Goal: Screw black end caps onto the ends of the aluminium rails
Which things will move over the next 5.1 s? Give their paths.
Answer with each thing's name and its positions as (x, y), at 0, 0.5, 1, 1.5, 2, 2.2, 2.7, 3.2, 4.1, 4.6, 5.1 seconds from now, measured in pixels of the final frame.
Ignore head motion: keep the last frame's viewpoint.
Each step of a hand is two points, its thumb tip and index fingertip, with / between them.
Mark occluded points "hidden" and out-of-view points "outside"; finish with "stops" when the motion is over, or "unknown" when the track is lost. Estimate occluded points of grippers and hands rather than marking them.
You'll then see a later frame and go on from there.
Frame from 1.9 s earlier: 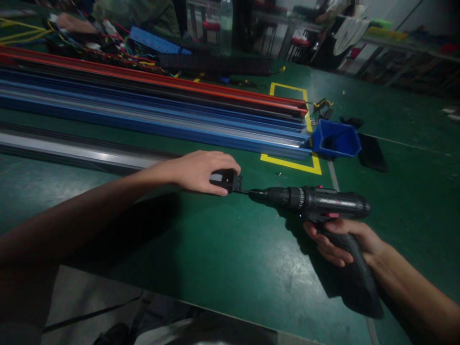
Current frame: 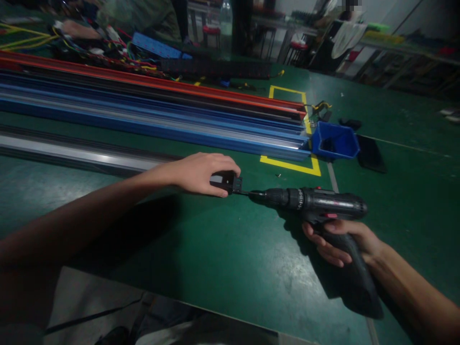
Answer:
left hand: (227, 194)/(237, 178) (226, 193)/(237, 178) (227, 194)/(237, 178) (227, 193)/(237, 178) (227, 193)/(236, 178) (227, 194)/(237, 179) (227, 194)/(237, 179) (227, 193)/(239, 177) (224, 202)/(236, 185) (228, 199)/(234, 188) (228, 198)/(234, 187)

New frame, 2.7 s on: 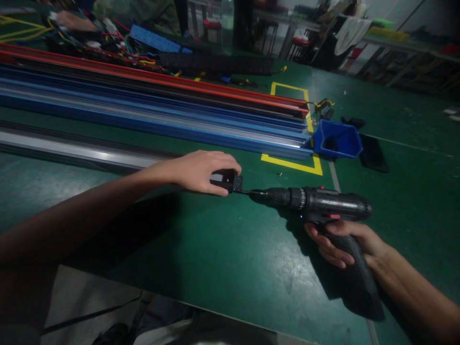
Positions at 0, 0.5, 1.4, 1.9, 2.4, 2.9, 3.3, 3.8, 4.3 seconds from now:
left hand: (227, 192)/(237, 177) (227, 192)/(240, 176) (224, 201)/(236, 183) (229, 198)/(234, 186) stops

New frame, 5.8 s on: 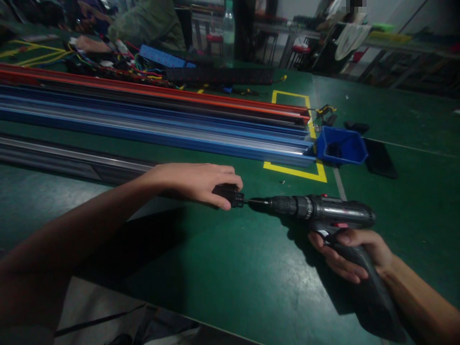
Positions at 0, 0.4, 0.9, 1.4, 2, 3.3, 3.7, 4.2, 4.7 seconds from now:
grey aluminium rail with black end cap: (109, 169) (104, 171) (103, 175) (102, 176) (102, 175) (106, 174) (107, 173) (113, 172) (121, 169)

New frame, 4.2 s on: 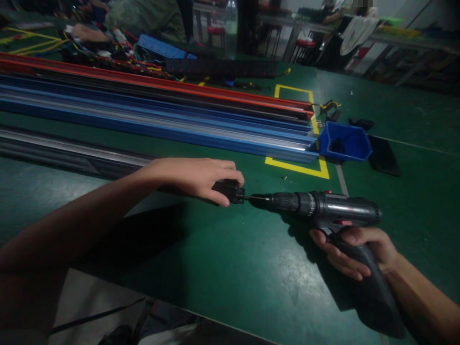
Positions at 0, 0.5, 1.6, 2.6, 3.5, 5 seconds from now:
black cordless drill: (339, 210) (341, 206) (337, 203) (338, 203) (349, 224) (357, 205)
grey aluminium rail with black end cap: (110, 163) (117, 161) (113, 159) (111, 159) (80, 164) (80, 162)
right hand: (344, 239)/(322, 240) (346, 235)/(327, 236) (338, 229)/(323, 234) (340, 230)/(322, 234) (354, 259)/(326, 252) (353, 233)/(331, 230)

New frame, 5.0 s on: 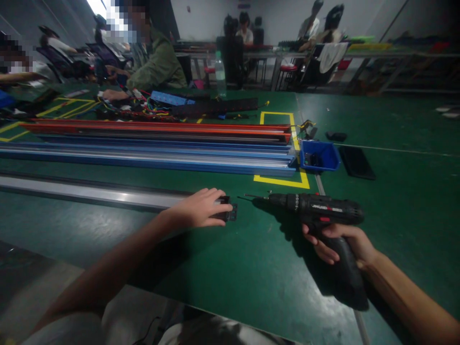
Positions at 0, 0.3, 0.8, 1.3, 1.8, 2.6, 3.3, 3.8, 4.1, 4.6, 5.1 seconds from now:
black cordless drill: (323, 210) (323, 207) (333, 199) (336, 200) (338, 200) (344, 201) (322, 214) (321, 214) (323, 215) (327, 212) (320, 209)
grey aluminium rail with black end cap: (119, 196) (119, 198) (127, 202) stops
small screw: (271, 192) (271, 192) (271, 192) (271, 192) (271, 192) (257, 188) (241, 184) stops
left hand: (223, 223)/(232, 210) (222, 224)/(236, 210) (217, 217)/(232, 224) (217, 219)/(232, 226) (255, 195)/(249, 191) (271, 186)/(264, 188) (240, 181)/(238, 180) (241, 187)/(239, 186) (240, 191)/(240, 188) (225, 200)/(228, 181) (228, 219)/(232, 199)
right hand: (323, 233)/(306, 232) (324, 229)/(306, 228) (329, 214)/(315, 210) (332, 216)/(317, 212) (334, 217)/(318, 213) (341, 220)/(323, 213) (330, 241)/(306, 236) (329, 242)/(307, 238) (331, 243)/(307, 238) (332, 240)/(308, 233) (324, 235)/(302, 229)

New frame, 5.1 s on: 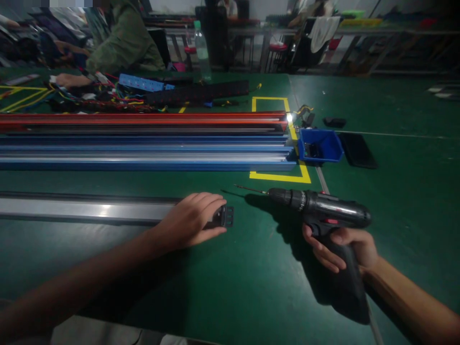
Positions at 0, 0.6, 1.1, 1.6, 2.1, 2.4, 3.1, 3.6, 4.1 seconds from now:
black cordless drill: (328, 210) (322, 206) (318, 205) (319, 207) (318, 208) (319, 208) (318, 206) stops
small screw: (236, 186) (230, 188) (230, 191) (229, 201) (229, 203) (229, 204) (230, 203) (230, 203) hidden
right hand: (335, 239)/(309, 234) (327, 231)/(306, 227) (325, 229)/(303, 225) (328, 235)/(307, 231) (327, 235)/(305, 232) (329, 236)/(306, 233) (328, 235)/(304, 232) (323, 231)/(303, 231) (320, 229)/(305, 233)

